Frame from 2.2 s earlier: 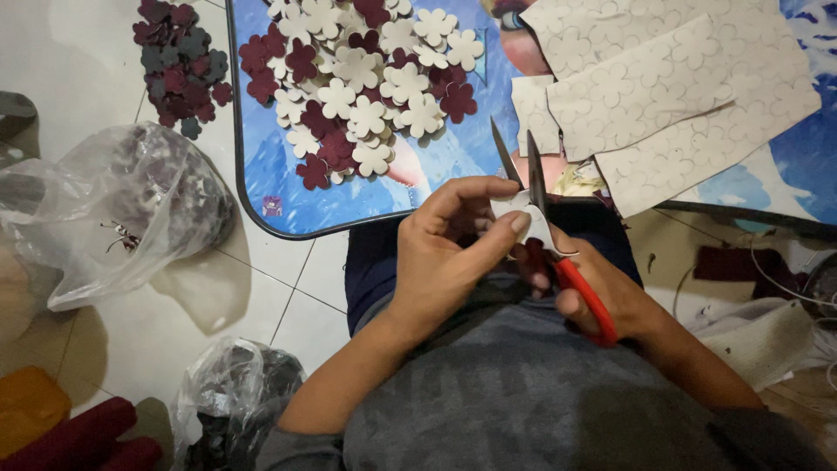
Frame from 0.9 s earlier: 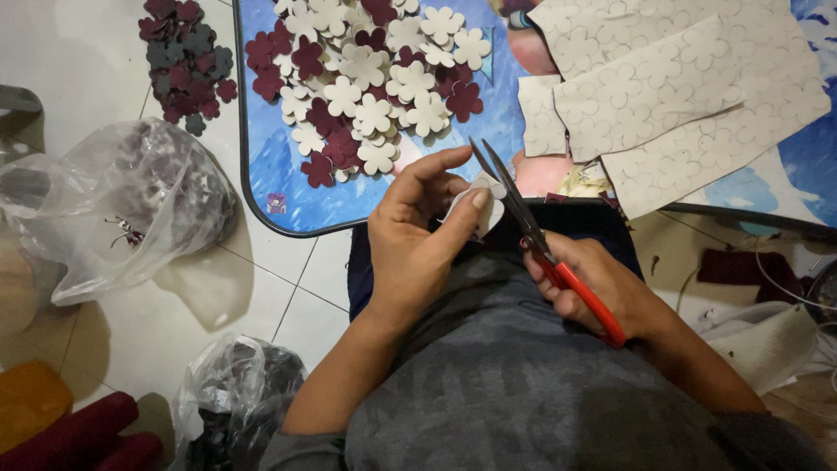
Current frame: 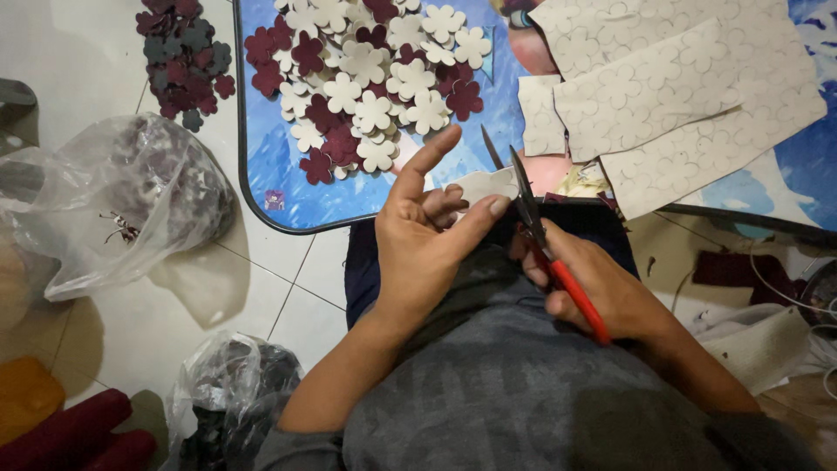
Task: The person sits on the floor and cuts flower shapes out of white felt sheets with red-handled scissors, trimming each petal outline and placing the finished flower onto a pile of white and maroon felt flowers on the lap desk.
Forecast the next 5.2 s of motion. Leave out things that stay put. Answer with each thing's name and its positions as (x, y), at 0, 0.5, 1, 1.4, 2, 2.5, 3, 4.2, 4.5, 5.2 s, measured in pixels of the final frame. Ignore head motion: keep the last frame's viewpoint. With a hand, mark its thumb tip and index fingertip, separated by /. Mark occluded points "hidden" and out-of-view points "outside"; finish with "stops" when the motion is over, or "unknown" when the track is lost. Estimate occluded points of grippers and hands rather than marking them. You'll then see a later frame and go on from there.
red-handled scissors: (541, 238) (544, 236) (541, 237) (543, 234) (541, 238) (537, 245) (536, 241) (547, 235) (546, 234) (565, 235)
white felt flower cutout: (488, 187) (496, 193) (489, 188) (494, 188) (488, 183) (481, 184) (483, 183) (517, 207) (516, 203) (531, 209)
left hand: (495, 210)/(453, 138) (505, 212)/(467, 137) (492, 206)/(454, 136) (499, 205)/(464, 135) (490, 200)/(451, 130) (473, 194)/(432, 126) (476, 198)/(443, 133) (527, 219)/(513, 190) (521, 209)/(511, 180) (536, 212)/(527, 180)
right hand: (560, 304)/(517, 248) (566, 302)/(516, 245) (566, 303)/(531, 268) (564, 302)/(521, 256) (566, 307)/(539, 272) (560, 310)/(549, 282) (558, 302)/(536, 276) (566, 301)/(514, 243) (556, 300)/(526, 254) (589, 300)/(528, 231)

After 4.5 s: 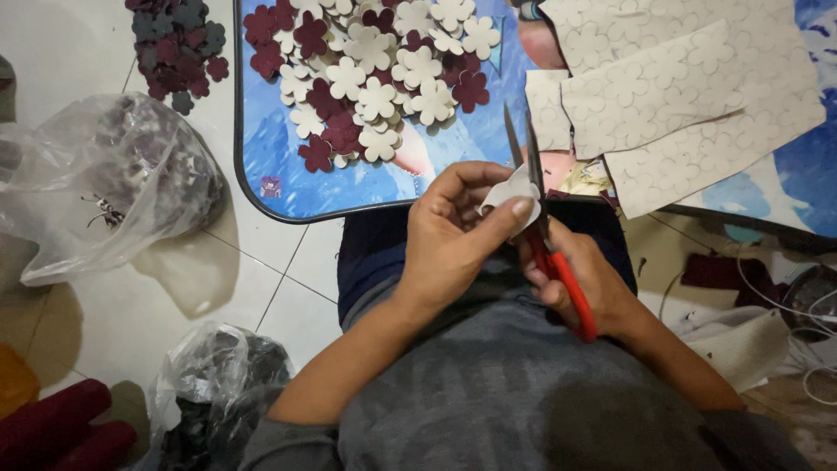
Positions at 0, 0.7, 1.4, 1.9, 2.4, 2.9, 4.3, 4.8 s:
red-handled scissors: (544, 232) (563, 233) (553, 232) (550, 233) (578, 214) (560, 220) stops
white felt flower cutout: (515, 199) (531, 206) (504, 188) (493, 175) (546, 132) (521, 162) (523, 167) (516, 166)
left hand: (521, 205)/(511, 176) (536, 209)/(528, 177) (504, 193)/(490, 154) (491, 170)/(460, 113) (533, 181)/(521, 158) (525, 178)/(510, 153) (520, 180)/(502, 141) (513, 179)/(488, 129)
right hand: (554, 298)/(521, 251) (587, 299)/(525, 228) (585, 292)/(543, 268) (573, 292)/(550, 273) (601, 273)/(547, 246) (573, 284)/(526, 244) (580, 291)/(525, 237) (576, 293)/(531, 249)

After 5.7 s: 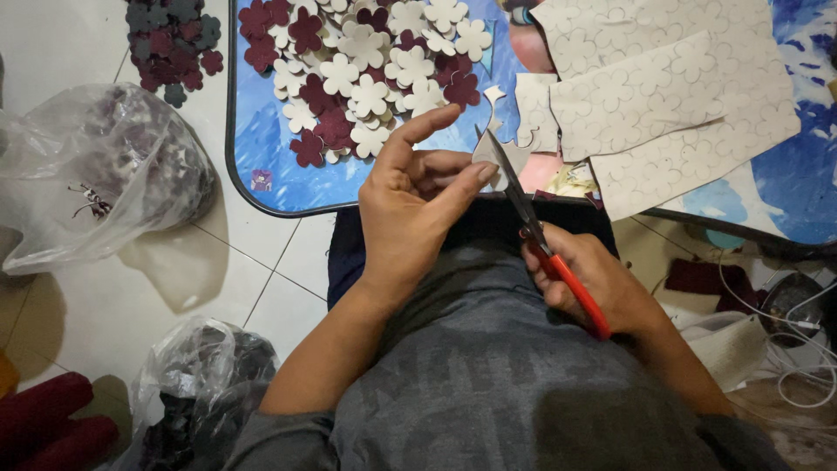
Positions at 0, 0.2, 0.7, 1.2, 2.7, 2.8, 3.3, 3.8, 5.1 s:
red-handled scissors: (535, 232) (535, 234) (535, 231) (540, 227) (556, 223) (556, 222) (554, 224) (552, 225) (545, 223)
white felt flower cutout: (496, 162) (496, 163) (493, 159) (504, 171) (533, 174) (532, 173) (533, 187) (527, 186) (507, 179)
left hand: (482, 173)/(454, 111) (478, 168)/(449, 111) (482, 173)/(456, 120) (503, 189)/(493, 158) (539, 193)/(514, 180) (536, 190)/(520, 175) (534, 195)/(525, 178) (521, 196)/(514, 172) (515, 186)/(494, 130)
right hand: (556, 294)/(538, 273) (554, 299)/(544, 276) (554, 297)/(531, 264) (565, 288)/(515, 252) (561, 290)/(519, 238) (560, 288)/(517, 236) (567, 291)/(521, 249) (576, 294)/(519, 244) (566, 291)/(519, 246)

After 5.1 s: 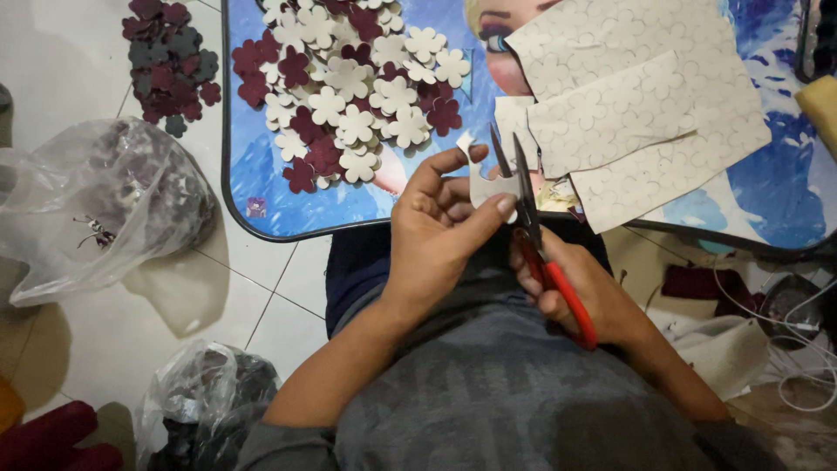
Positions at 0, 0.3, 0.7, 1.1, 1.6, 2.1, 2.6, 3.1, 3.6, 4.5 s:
white felt flower cutout: (496, 195) (500, 195) (493, 194) (486, 189) (482, 182) (504, 191) (496, 196) (489, 196) (482, 196) (516, 197)
left hand: (503, 202)/(481, 148) (507, 210)/(488, 155) (497, 208)/(476, 151) (485, 202)/(462, 146) (473, 189)/(445, 138) (501, 209)/(480, 153) (492, 210)/(466, 145) (481, 198)/(451, 136) (475, 194)/(448, 137) (519, 215)/(509, 187)
right hand: (556, 303)/(512, 259) (565, 303)/(503, 228) (565, 302)/(524, 273) (562, 307)/(530, 279) (550, 306)/(537, 282) (558, 304)/(514, 244) (563, 309)/(525, 274) (556, 310)/(535, 282) (549, 310)/(540, 286) (552, 296)/(503, 242)

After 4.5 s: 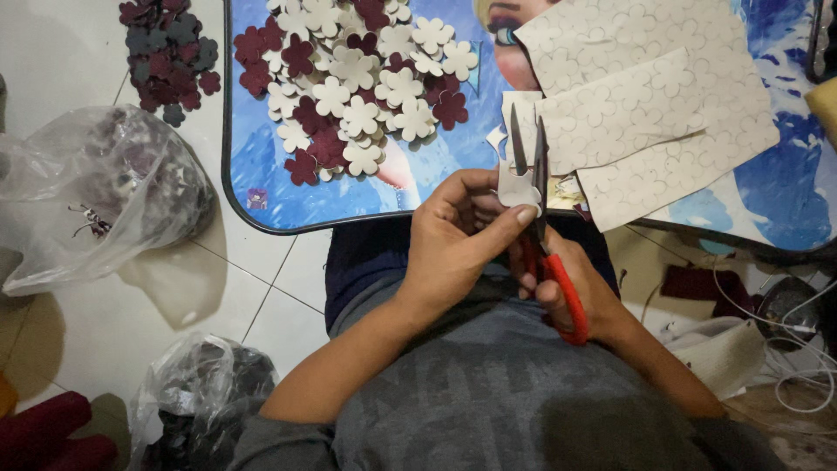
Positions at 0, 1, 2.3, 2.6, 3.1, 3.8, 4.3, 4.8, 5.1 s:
red-handled scissors: (540, 230) (542, 233) (536, 245) (536, 238) (539, 237) (535, 240) (535, 246) (538, 249) (537, 241)
white felt flower cutout: (519, 194) (518, 202) (485, 191) (484, 178) (502, 200) (492, 191) (484, 190) (484, 188) (501, 196)
left hand: (522, 212)/(512, 184) (514, 208)/(506, 170) (471, 181)/(453, 137) (490, 191)/(463, 139) (508, 210)/(491, 156) (491, 204)/(465, 144) (478, 194)/(449, 134) (475, 188)/(448, 128) (495, 198)/(471, 139)
right hand: (554, 294)/(505, 239) (564, 301)/(509, 229) (555, 304)/(545, 287) (550, 298)/(537, 276) (554, 303)/(515, 248) (561, 303)/(530, 274) (559, 307)/(543, 285) (555, 305)/(547, 285) (556, 298)/(522, 269)

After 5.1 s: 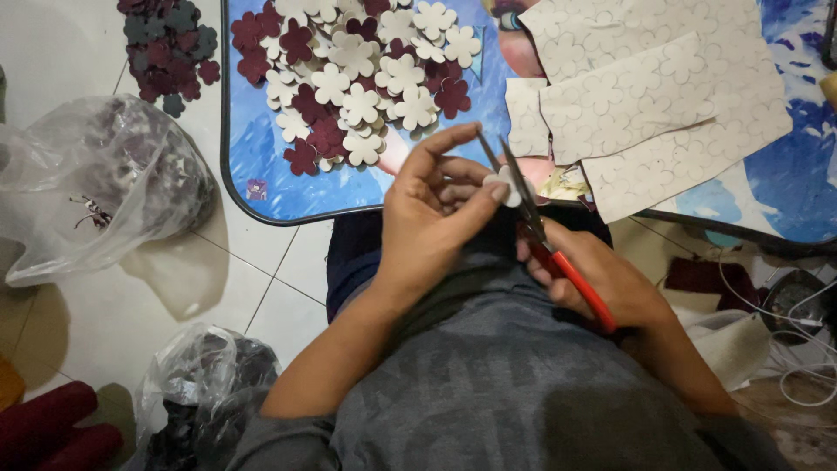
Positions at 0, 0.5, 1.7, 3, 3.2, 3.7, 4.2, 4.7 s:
red-handled scissors: (540, 233) (543, 226) (545, 229) (542, 236) (541, 235) (550, 225) (568, 220) (551, 245)
white felt flower cutout: (504, 187) (522, 190) (521, 205) (491, 194) (490, 194) (468, 175) hidden hidden
small rectangular white felt piece: (527, 116) (527, 116) (527, 116) (527, 116) (527, 116) (527, 116) (522, 100) (522, 123)
left hand: (498, 189)/(473, 129) (523, 203)/(509, 153) (513, 200)/(491, 141) (482, 182)/(456, 124) (484, 182)/(456, 122) (462, 161)/(439, 113) (524, 150)/(525, 113) (530, 155)/(525, 74)
right hand: (559, 291)/(525, 262) (568, 285)/(508, 239) (569, 292)/(510, 226) (566, 297)/(550, 279) (566, 298)/(551, 280) (559, 279)/(553, 267) (585, 288)/(555, 261) (540, 302)/(543, 268)

